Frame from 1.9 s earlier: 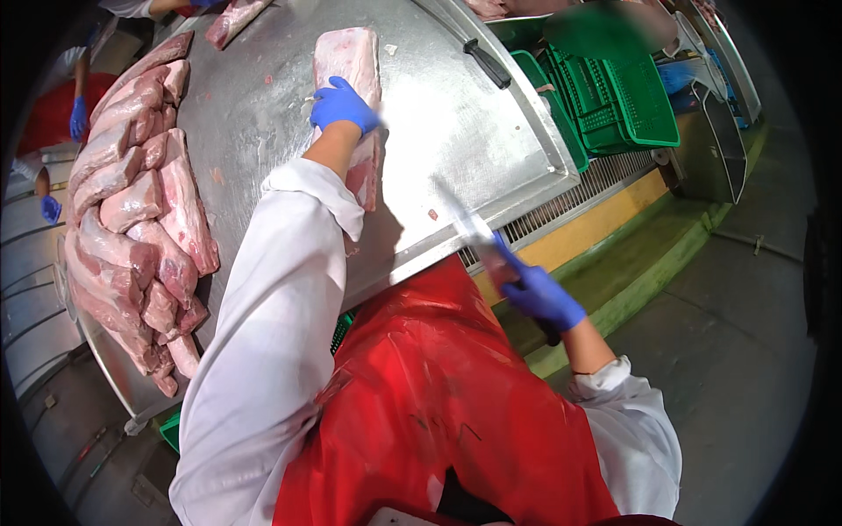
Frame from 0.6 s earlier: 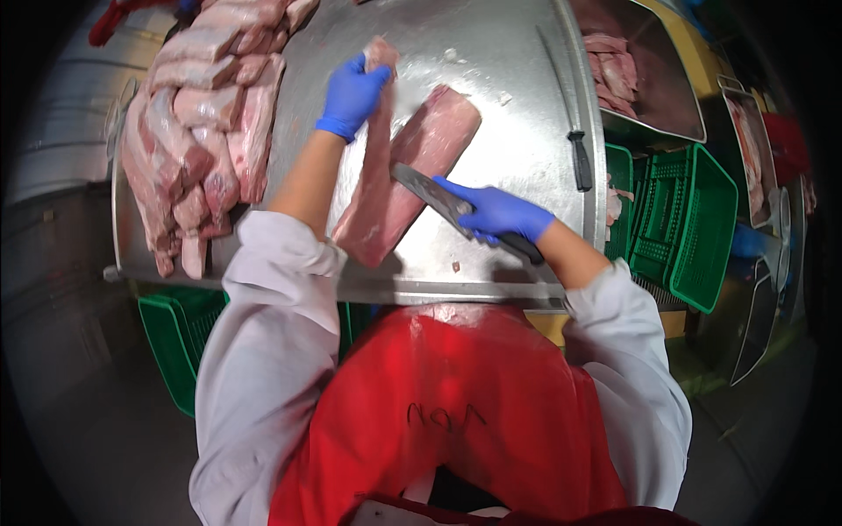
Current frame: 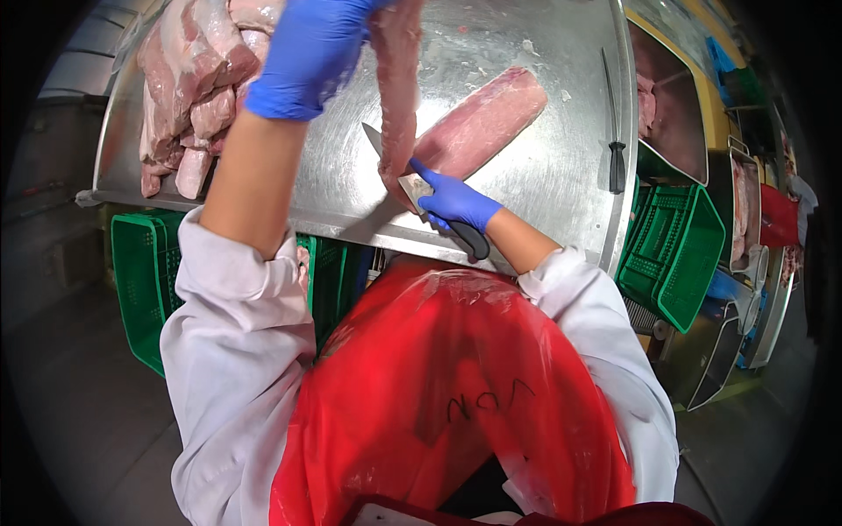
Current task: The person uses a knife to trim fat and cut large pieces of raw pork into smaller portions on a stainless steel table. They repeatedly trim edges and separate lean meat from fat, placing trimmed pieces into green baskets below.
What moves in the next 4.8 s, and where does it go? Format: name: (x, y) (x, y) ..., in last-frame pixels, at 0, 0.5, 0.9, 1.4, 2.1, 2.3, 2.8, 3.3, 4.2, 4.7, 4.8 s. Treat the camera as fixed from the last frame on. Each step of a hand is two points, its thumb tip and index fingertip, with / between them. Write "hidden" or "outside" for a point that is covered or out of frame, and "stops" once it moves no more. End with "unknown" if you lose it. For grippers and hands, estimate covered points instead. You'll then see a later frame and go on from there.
large black-handled knife: (421, 195) (400, 210) (564, 177) (600, 247) (582, 181) (570, 139) (557, 133) (543, 165) (582, 187) (544, 153) (539, 133)
long pork loin: (471, 134) (471, 134) (471, 134) (473, 126) (486, 118) (480, 124) (477, 124) (475, 130) (457, 131) (467, 136) (470, 133)
long thick strip of pork: (397, 72) (179, 275) hidden hidden hidden hidden hidden hidden hidden hidden hidden
left hand: outside (95, 340)/(95, 309) (392, 202)/(365, 163) (454, 158)/(460, 151) (493, 126)/(485, 103) (486, 125)/(481, 110) (486, 124)/(483, 113) (485, 129)/(484, 116) (533, 128)/(522, 127) (531, 104)/(522, 110) (530, 95)/(524, 100)
right hand: (432, 208)/(420, 166) (410, 223)/(395, 180) (553, 193)/(577, 158) (586, 261)/(615, 237) (571, 197)/(598, 171) (560, 147)/(590, 127) (542, 152)/(570, 131) (532, 176)/(558, 147) (569, 205)/(595, 179) (542, 175)/(551, 137) (536, 163)/(543, 123)

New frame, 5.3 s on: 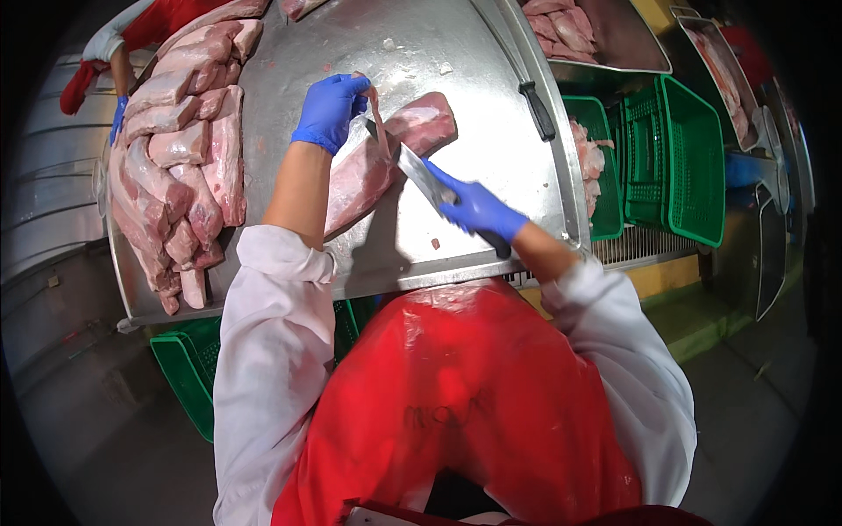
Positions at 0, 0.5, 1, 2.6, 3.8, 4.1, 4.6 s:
large black-handled knife: (437, 191) (393, 182) (377, 209) (270, 259) (378, 245) (416, 201) (564, 142)
thin strip of pork fat: (378, 118) (359, 109) (313, 119) hidden (432, 195) (389, 222) (510, 193)
small pork scrap: hidden hidden hidden hidden (265, 246) (280, 342) hidden
left hand: (365, 82)/(368, 86) (341, 66)/(349, 72) (264, 78)/(273, 82) unknown
right hand: (433, 195)/(420, 151) (399, 204)/(393, 157) (386, 223)/(374, 181) (286, 272)/(257, 238) (390, 244)/(353, 234) (443, 201)/(402, 194) (581, 192)/(578, 134)

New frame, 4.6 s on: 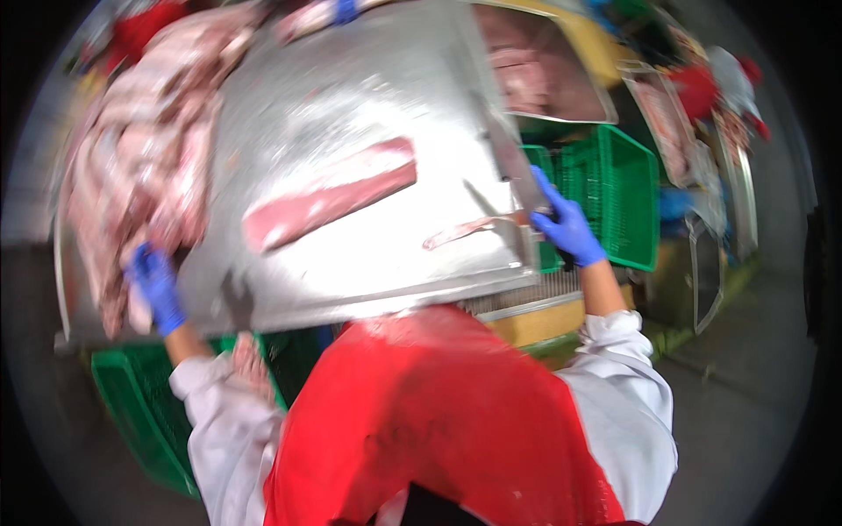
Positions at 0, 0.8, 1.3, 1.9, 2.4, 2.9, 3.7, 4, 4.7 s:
large black-handled knife: (526, 184) (357, 208) (348, 225) (286, 229) (337, 191) (296, 259) (384, 191) (429, 193) (398, 216)
right hand: (538, 225)/(539, 178) (378, 228)/(360, 192) (373, 236)/(344, 212) (310, 244)/(289, 216) (342, 212)/(339, 173) (301, 270)/(290, 236) (378, 211)/(386, 169) (432, 207)/(436, 169) (398, 229)/(407, 192)

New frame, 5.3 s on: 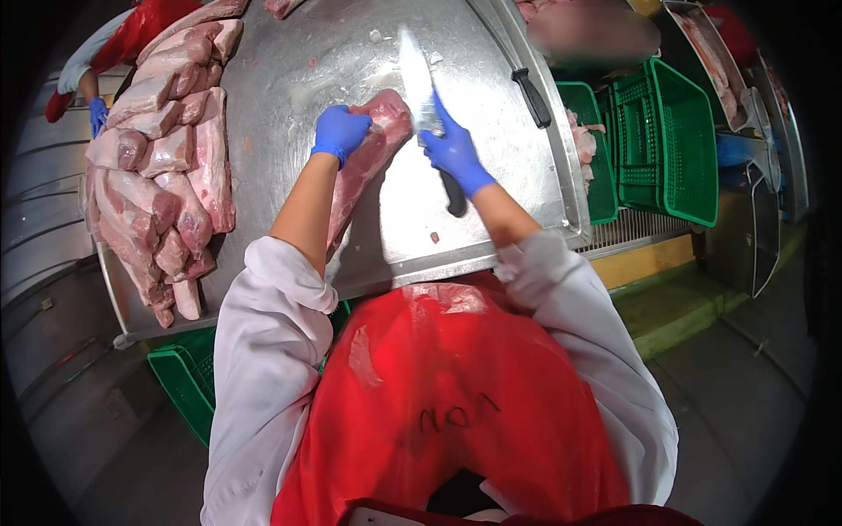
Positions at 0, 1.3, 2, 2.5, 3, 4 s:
large black-handled knife: (429, 121) (377, 191) (352, 214) (351, 226) (299, 203) (344, 246)
thin strip of pork fat: hidden (330, 120) (280, 137) (233, 164) (191, 195) (215, 200)
left hand: (370, 113)/(362, 116) (328, 88)/(325, 98) (254, 97)/(258, 105) (198, 132)/(204, 132) (154, 168)/(156, 167) unknown
right hand: (427, 132)/(440, 92) (372, 192)/(364, 151) (349, 217)/(344, 179) (353, 229)/(338, 190) (313, 216)/(298, 183) (354, 266)/(341, 244)

